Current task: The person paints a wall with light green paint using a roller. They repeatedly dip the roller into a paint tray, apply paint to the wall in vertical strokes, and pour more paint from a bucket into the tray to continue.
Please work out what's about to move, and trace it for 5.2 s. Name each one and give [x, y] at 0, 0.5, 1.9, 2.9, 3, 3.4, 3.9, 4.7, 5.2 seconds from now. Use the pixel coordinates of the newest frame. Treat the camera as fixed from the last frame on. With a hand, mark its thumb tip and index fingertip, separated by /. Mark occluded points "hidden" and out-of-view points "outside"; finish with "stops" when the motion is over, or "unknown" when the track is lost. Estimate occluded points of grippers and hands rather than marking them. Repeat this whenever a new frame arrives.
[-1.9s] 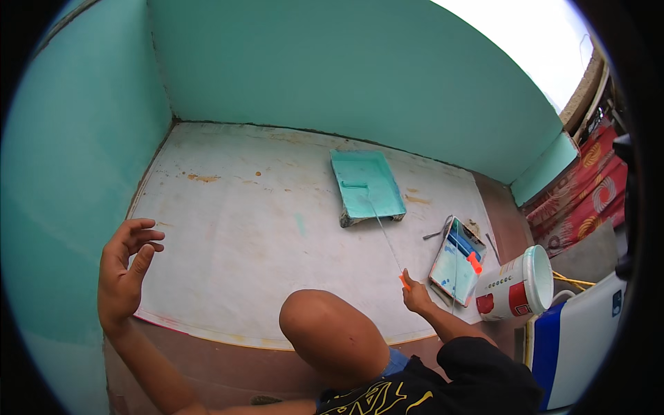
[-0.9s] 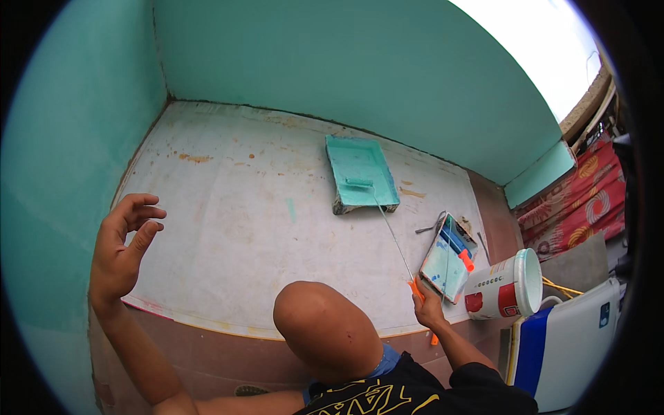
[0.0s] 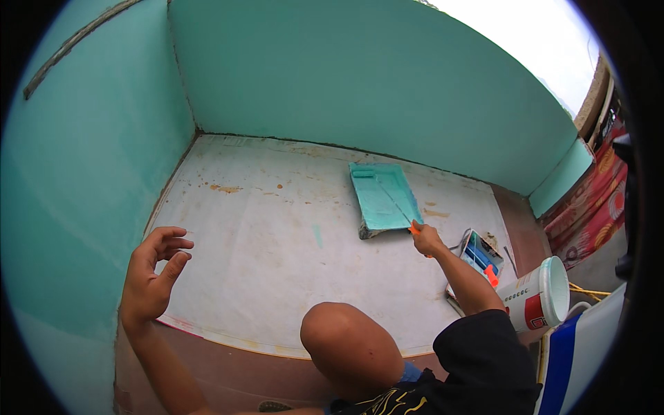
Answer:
long paint roller with green sleeve and orange handle: [397, 206] [405, 213] [399, 227] [423, 273] [422, 270] [401, 230] [403, 242] [207, 166] [22, 246]
green-coated paint tray: [385, 198] [386, 197] [388, 206] [356, 210] stops
left hand: [188, 251]/[184, 236] [191, 247]/[188, 232] [189, 246]/[187, 230] [195, 249]/[191, 233] [195, 249]/[191, 232] [195, 249]/[187, 229] [216, 242]/[206, 229] [205, 276]/[190, 284] [36, 312]/[61, 299]
right hand: [415, 234]/[415, 221] [436, 254]/[423, 233] [426, 272]/[419, 254] [452, 321]/[450, 303] [450, 318]/[447, 299] [432, 272]/[428, 255] [426, 286]/[426, 276] [284, 248]/[277, 247] [76, 294]/[91, 316]

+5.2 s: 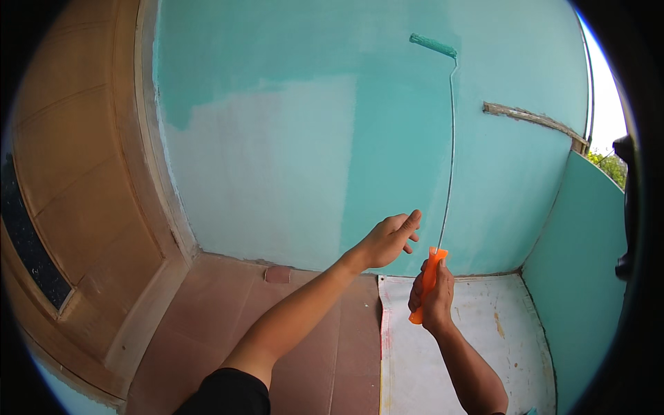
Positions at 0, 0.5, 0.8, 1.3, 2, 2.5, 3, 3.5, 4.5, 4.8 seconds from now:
long paint roller with green sleeve and orange handle: [450, 187] [374, 162] [392, 158] [365, 180] [360, 186] [352, 246] [338, 295] [340, 314] [333, 329] [332, 327]
left hand: [417, 214]/[414, 234] [372, 244]/[380, 247] [367, 264]/[375, 266] [351, 254]/[354, 275] [361, 243]/[362, 261] [345, 305]/[345, 321] [331, 353]/[330, 361] [334, 366]/[333, 374] [327, 376]/[327, 384] [326, 374]/[326, 383]
right hand: [445, 257]/[423, 271] [357, 257]/[342, 269] [366, 262]/[357, 260] [347, 261]/[335, 270] [355, 250]/[341, 261] [340, 311]/[328, 321] [325, 355]/[314, 360] [330, 372]/[320, 381] [325, 378]/[316, 387] [323, 377]/[311, 385]

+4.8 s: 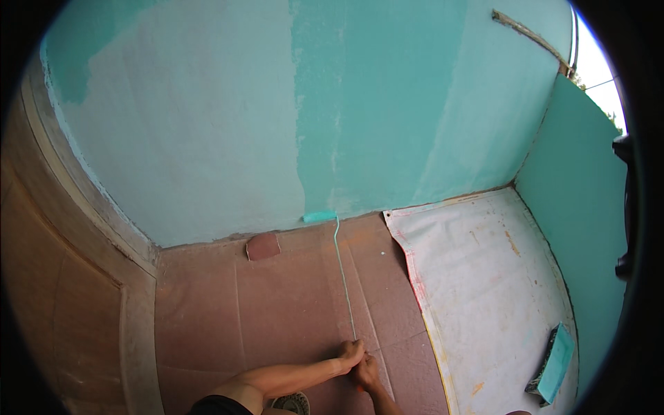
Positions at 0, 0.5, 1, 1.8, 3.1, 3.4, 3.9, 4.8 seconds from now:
long paint roller with green sleeve and orange handle: [345, 287] [345, 282] [346, 279] [357, 209] outside [382, 14] [350, 212] [339, 250]
left hand: [359, 344]/[361, 352] [361, 342]/[363, 351] [362, 340]/[362, 350] [377, 283]/[374, 303] [494, 90]/[398, 73] [451, 122]/[387, 132] [383, 312]/[364, 311] [378, 343]/[365, 340]
right hand: [360, 350]/[349, 361] [361, 349]/[350, 361] [362, 349]/[350, 359] [370, 300]/[356, 314] [431, 133]/[426, 80] [400, 175]/[404, 133] [359, 334]/[361, 321] [357, 360]/[361, 348]

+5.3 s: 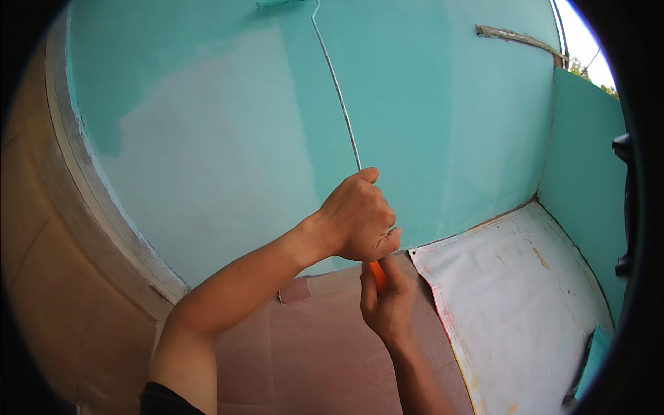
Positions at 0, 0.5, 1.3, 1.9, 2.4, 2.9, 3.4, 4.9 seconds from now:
long paint roller with green sleeve and orange handle: [352, 140] [350, 223] [362, 320] [363, 325] [354, 284] [331, 195] [322, 162] [343, 334]
left hand: [385, 236]/[361, 235] [386, 321]/[374, 322] [388, 389]/[378, 390] [389, 392]/[378, 392] [391, 369]/[380, 368] [372, 303]/[352, 304] [370, 265]/[344, 272] [365, 396]/[352, 398]
right hand: [369, 272]/[368, 253] [370, 345]/[370, 340] [375, 410]/[378, 403] [379, 410]/[378, 404] [381, 387]/[381, 385] [354, 332]/[355, 323] [354, 292]/[340, 306] [357, 410]/outside

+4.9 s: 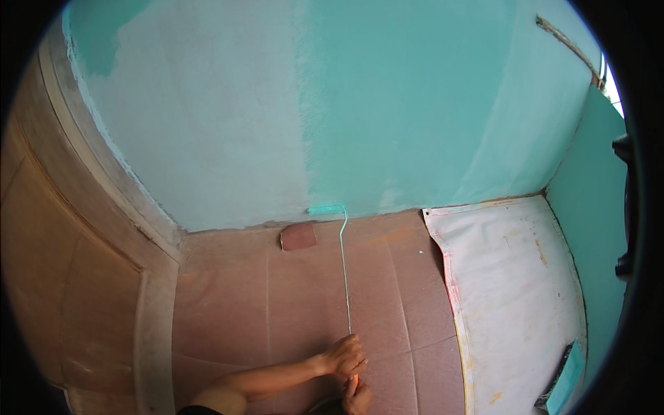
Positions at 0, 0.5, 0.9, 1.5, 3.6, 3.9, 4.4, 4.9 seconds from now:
long paint roller with green sleeve and orange handle: [347, 290] [346, 261] [352, 201] [342, 96] [311, 197] [314, 257] [315, 285] [314, 289]
left hand: [364, 362]/[351, 363] [365, 349]/[349, 351] [375, 312]/[357, 315] [391, 211]/[353, 223] [337, 312]/[317, 309] [332, 349]/[316, 348] [329, 363]/[315, 363] [328, 368]/[314, 366]
right hand: [355, 376]/[347, 385] [351, 366]/[354, 356] [356, 330]/[350, 332] [359, 239]/[339, 263] [319, 311]/[313, 332] [319, 354]/[314, 350] [316, 371]/[313, 373] [317, 372]/[315, 373]

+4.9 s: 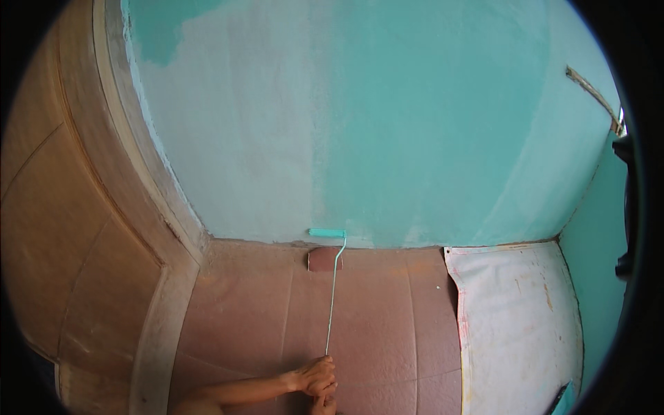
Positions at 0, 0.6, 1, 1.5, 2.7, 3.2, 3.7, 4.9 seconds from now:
long paint roller with green sleeve and orange handle: [331, 311] [346, 225] [367, 133] [341, 262] [349, 229] [410, 102] [369, 246] hidden
left hand: [334, 388]/[320, 385] [354, 335]/[336, 333] [380, 243]/[355, 244] [341, 358]/[326, 355] [345, 337]/[327, 337] [424, 221]/[401, 222] [370, 344]/[356, 342] outside/[410, 403]
right hand: [320, 391]/[317, 392] [343, 337]/[329, 353] [364, 252]/[351, 281] [328, 359]/[318, 369] [328, 343]/[326, 337] [413, 229]/[396, 261] [353, 347]/[346, 356] unknown

